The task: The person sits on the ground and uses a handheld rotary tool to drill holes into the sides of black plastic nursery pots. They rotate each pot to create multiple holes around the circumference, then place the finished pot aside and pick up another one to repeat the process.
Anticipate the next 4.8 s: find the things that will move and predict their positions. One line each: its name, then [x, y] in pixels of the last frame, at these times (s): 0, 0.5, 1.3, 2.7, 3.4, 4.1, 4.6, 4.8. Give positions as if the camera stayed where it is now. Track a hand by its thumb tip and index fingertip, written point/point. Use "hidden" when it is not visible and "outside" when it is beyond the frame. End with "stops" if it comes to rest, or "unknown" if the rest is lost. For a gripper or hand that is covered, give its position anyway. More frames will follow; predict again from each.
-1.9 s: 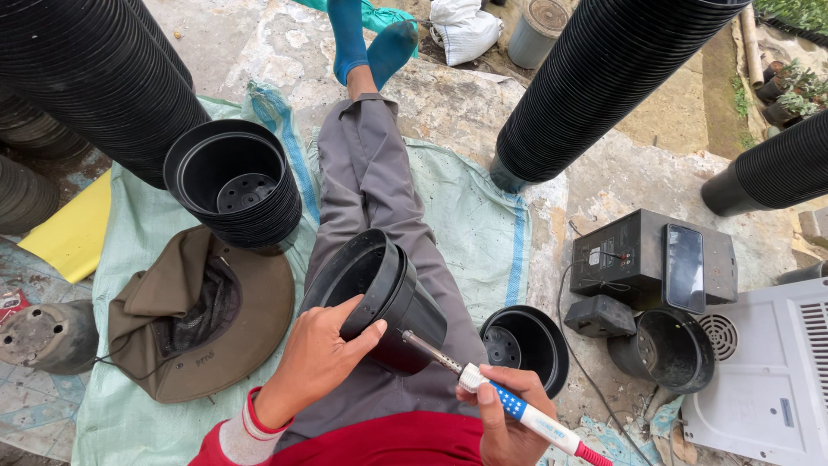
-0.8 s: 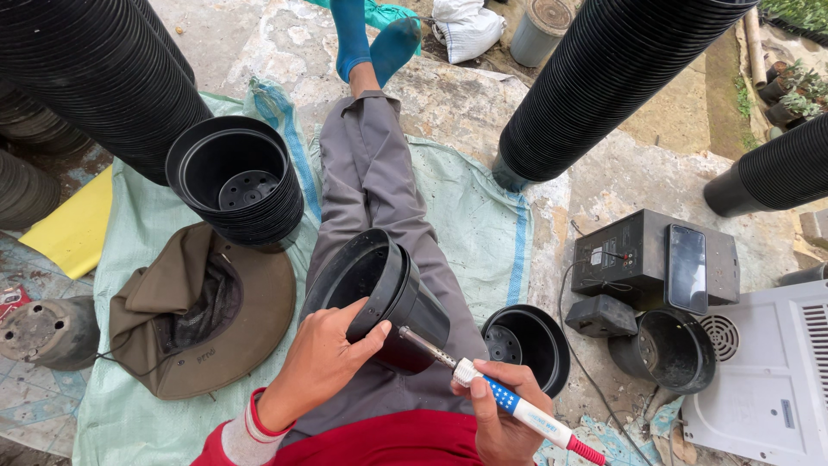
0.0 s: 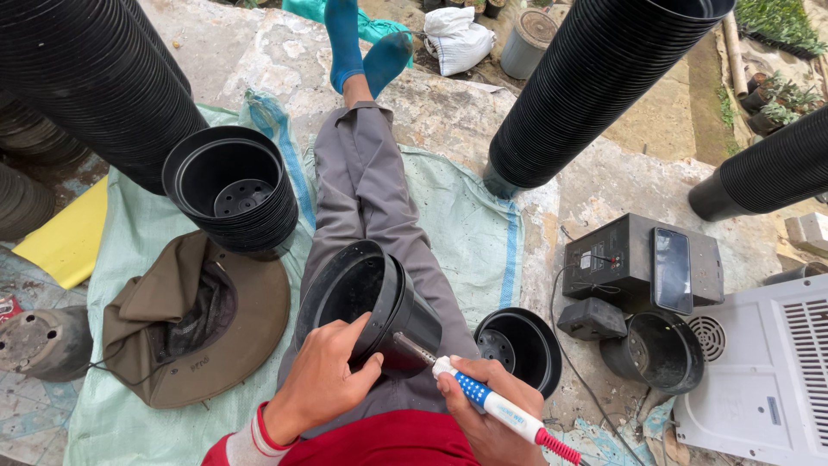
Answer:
white and blue soldering iron: [475, 390] [570, 397] [659, 447] [638, 440] [633, 435] [634, 451] [612, 441] [603, 437]
dusty black pot with rim holes: [353, 299] [342, 298] [170, 171] [535, 340] [534, 338] [515, 345] [466, 281] [443, 281]
black plastic nursery pot: [406, 328] [384, 318] [266, 196] [223, 175] stops
black plastic nursery pot: [516, 352] [516, 352] [516, 352] [560, 375] [562, 374] [550, 380] [524, 326] [497, 328]
short stack of black pots: [517, 357] [517, 357] [517, 357] [579, 395] [581, 396] [575, 405] [619, 404] [579, 392]
left hand: [379, 357]/[370, 315] [346, 329]/[343, 321] [283, 232]/[268, 216] [526, 354]/[530, 364] [528, 359]/[529, 362] [531, 364]/[518, 375] [462, 311]/[460, 310] [465, 334]/[444, 321]
right hand: [442, 378]/[456, 364] [554, 379]/[550, 371] [656, 421]/[644, 420] [627, 419]/[648, 398] [579, 426]/[640, 402] [601, 431]/[623, 400] [590, 444]/[636, 411] [586, 437]/[615, 407]

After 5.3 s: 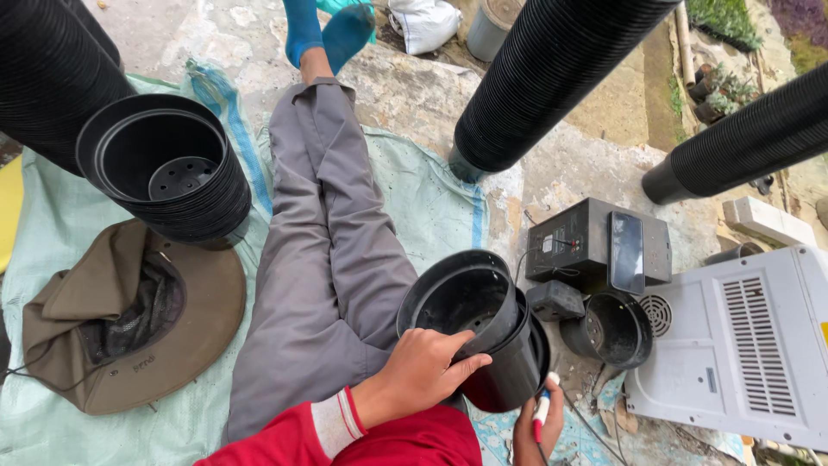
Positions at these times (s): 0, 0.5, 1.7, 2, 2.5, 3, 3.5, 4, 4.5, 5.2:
white and blue soldering iron: [543, 404] [564, 419] [580, 406] [568, 402] [478, 378] [454, 379] [448, 380] [445, 380] [435, 375] [502, 382]
dusty black pot with rim holes: [459, 307] [388, 271] [327, 287] [316, 277] [307, 281] stops
black plastic nursery pot: [499, 365] [430, 324] [383, 315] [374, 289] stops
short stack of black pots: [533, 359] [482, 345] stops
left hand: [487, 361]/[470, 344] [399, 315]/[382, 300] [362, 346]/[348, 302] [361, 316]/[328, 277] [337, 314]/[310, 290] [333, 319]/[320, 305] [335, 319]/[325, 308] [336, 322]/[324, 311] [335, 322]/[315, 297] [343, 327]/[330, 301]
right hand: [531, 372]/[546, 360] [549, 388]/[551, 387] [575, 382]/[579, 378] [562, 378]/[558, 378] [462, 361]/[465, 355] [433, 362]/[437, 355] [427, 365]/[432, 355] [425, 364]/[430, 356] [411, 363]/[420, 351] [488, 364]/[490, 357]

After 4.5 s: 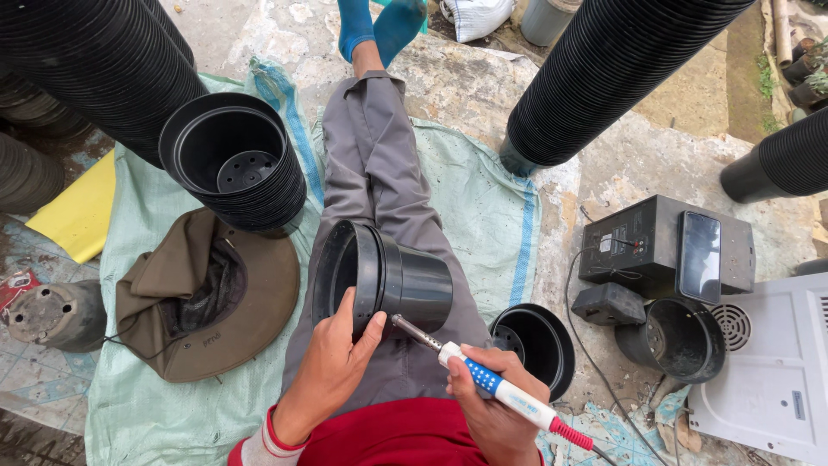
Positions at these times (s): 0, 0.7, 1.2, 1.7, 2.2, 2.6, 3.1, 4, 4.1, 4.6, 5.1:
white and blue soldering iron: [480, 375] [550, 388] [558, 386] [554, 390] [555, 390] [556, 393] [520, 391] [506, 390] [506, 391] [503, 391] [497, 390]
black plastic nursery pot: [413, 286] [416, 287] [417, 281] [416, 276] [417, 287] [409, 305] [411, 311] stops
left hand: [381, 316]/[362, 289] [389, 321]/[377, 294] [375, 338]/[376, 309] [380, 280]/[388, 264] [383, 282]/[380, 258] [385, 300]/[370, 275] [380, 317]/[368, 306] [380, 324]/[369, 314] [379, 323]/[369, 312] [380, 323]/[364, 317] [380, 325]/[371, 313]
right hand: [455, 361]/[465, 350] [535, 368]/[538, 360] [546, 366]/[547, 360] [542, 369]/[544, 364] [543, 368]/[543, 364] [543, 371]/[545, 366] [502, 373]/[505, 365] [484, 374]/[488, 365] [483, 374]/[487, 365] [481, 371]/[485, 365] [472, 370]/[478, 361]

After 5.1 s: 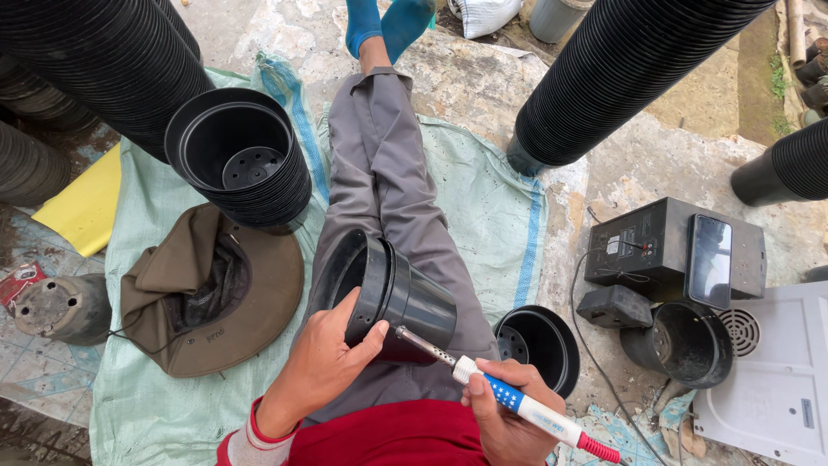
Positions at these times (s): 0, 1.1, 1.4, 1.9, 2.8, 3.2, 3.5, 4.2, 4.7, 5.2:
white and blue soldering iron: [502, 392] [522, 379] [580, 377] [589, 382] [535, 380] [533, 383] [517, 383] [510, 383] [494, 378] [502, 385]
left hand: [385, 324]/[376, 312] [389, 314]/[377, 310] [386, 298]/[367, 280] [377, 290]/[363, 283] [402, 320]/[401, 295] [395, 319]/[394, 306] [393, 317]/[393, 306] [395, 318]/[396, 308] [381, 347]/[405, 284] [382, 342]/[399, 291]
right hand: [477, 372]/[483, 363] [500, 359]/[503, 349] [560, 355]/[562, 348] [571, 358]/[573, 354] [518, 363]/[519, 356] [514, 365]/[516, 358] [499, 366]/[502, 356] [489, 364]/[493, 355] [465, 369]/[476, 351] [482, 372]/[486, 359]

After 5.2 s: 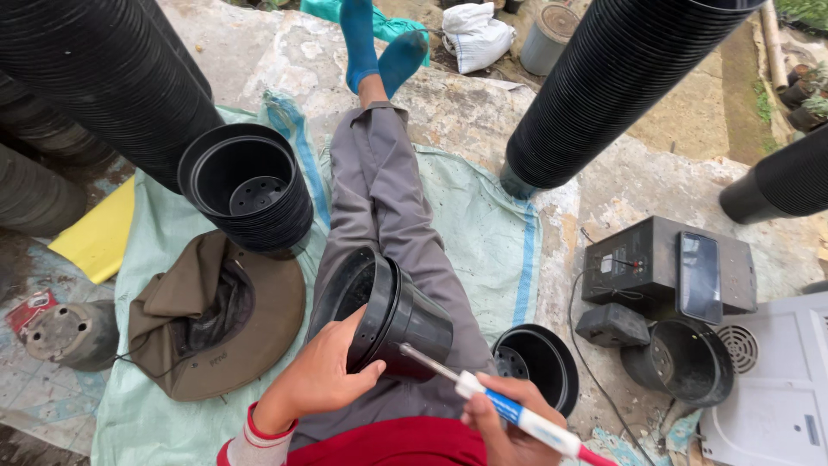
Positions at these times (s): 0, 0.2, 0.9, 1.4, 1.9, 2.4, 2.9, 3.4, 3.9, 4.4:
white and blue soldering iron: [501, 405] [562, 416] [626, 414] outside [758, 465] [689, 456] [654, 428] [630, 416] [673, 412] [638, 419]
dusty black pot with rim holes: [358, 304] [356, 300] [170, 161] [546, 321] [546, 374] [544, 334] [534, 338] [506, 331] [516, 332] [500, 340]
black plastic nursery pot: [415, 331] [409, 327] [241, 147] [233, 166] stops
black plastic nursery pot: [533, 365] [533, 365] [533, 365] [533, 365] [556, 372] [580, 380] [574, 387] [553, 388] [578, 401] [557, 398]
short stack of black pots: [534, 369] [534, 369] [534, 369] [534, 369] [534, 369] [592, 391] [586, 401] [565, 403] [591, 416] [569, 411]
left hand: [380, 362]/[396, 311] [373, 348]/[381, 311] [251, 181]/[223, 160] [523, 381]/[525, 376] [529, 424]/[529, 413] [531, 349]/[533, 355] [519, 357]/[522, 361] [508, 361]/[508, 373] [525, 385]/[503, 389] [510, 383]/[492, 396]
right hand: [481, 391]/[485, 379] [541, 398]/[541, 389] [631, 387]/[619, 380] [711, 436]/[702, 427] [788, 447]/[783, 449] [698, 432]/[696, 416] [626, 432]/[658, 400] [586, 438]/[634, 393] [596, 452]/[663, 408] [603, 452]/[639, 392]

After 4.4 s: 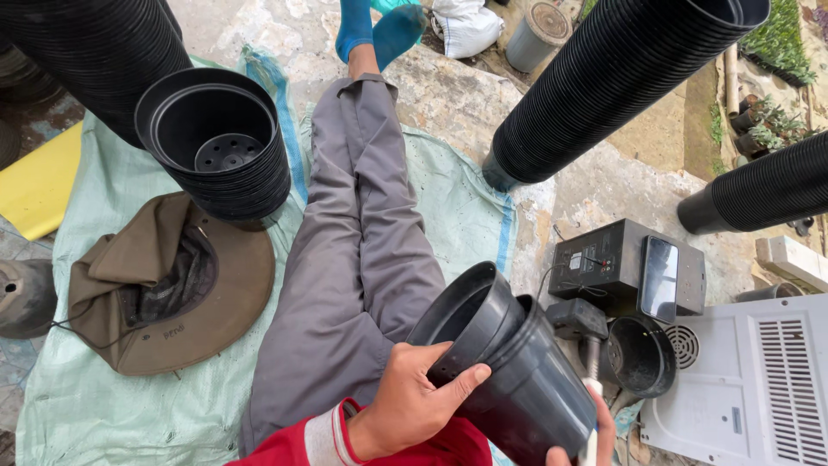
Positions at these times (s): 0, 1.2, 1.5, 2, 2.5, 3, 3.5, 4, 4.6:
white and blue soldering iron: [591, 408] [566, 419] [559, 409] [598, 394] [594, 390] [590, 386] [586, 382] [568, 399] [545, 419]
dusty black pot with rim holes: [476, 328] [437, 330] [430, 337] [434, 334] [365, 263] stops
black plastic nursery pot: [523, 386] [487, 385] [478, 388] [519, 391] [556, 370] [517, 361] [481, 347] [340, 258] [347, 289]
short stack of black pots: [533, 399] [499, 397] [492, 399] [531, 405] [569, 389] [541, 386] [528, 396] [557, 380] [506, 393]
left hand: [485, 370]/[465, 381] [441, 345]/[428, 367] [437, 348]/[429, 370] [408, 334]/[388, 350] [424, 345]/[418, 295] [486, 421]/[494, 413] [428, 357]/[405, 386] [237, 327]/[258, 334] [236, 321]/[258, 333]
right hand: [558, 437]/[593, 383] [565, 391]/[546, 368] [507, 434]/[550, 388] [600, 401]/[569, 367] [622, 415]/[604, 383] [592, 397]/[582, 370] [582, 390]/[579, 364] [570, 393]/[602, 382] [519, 390]/[551, 379]

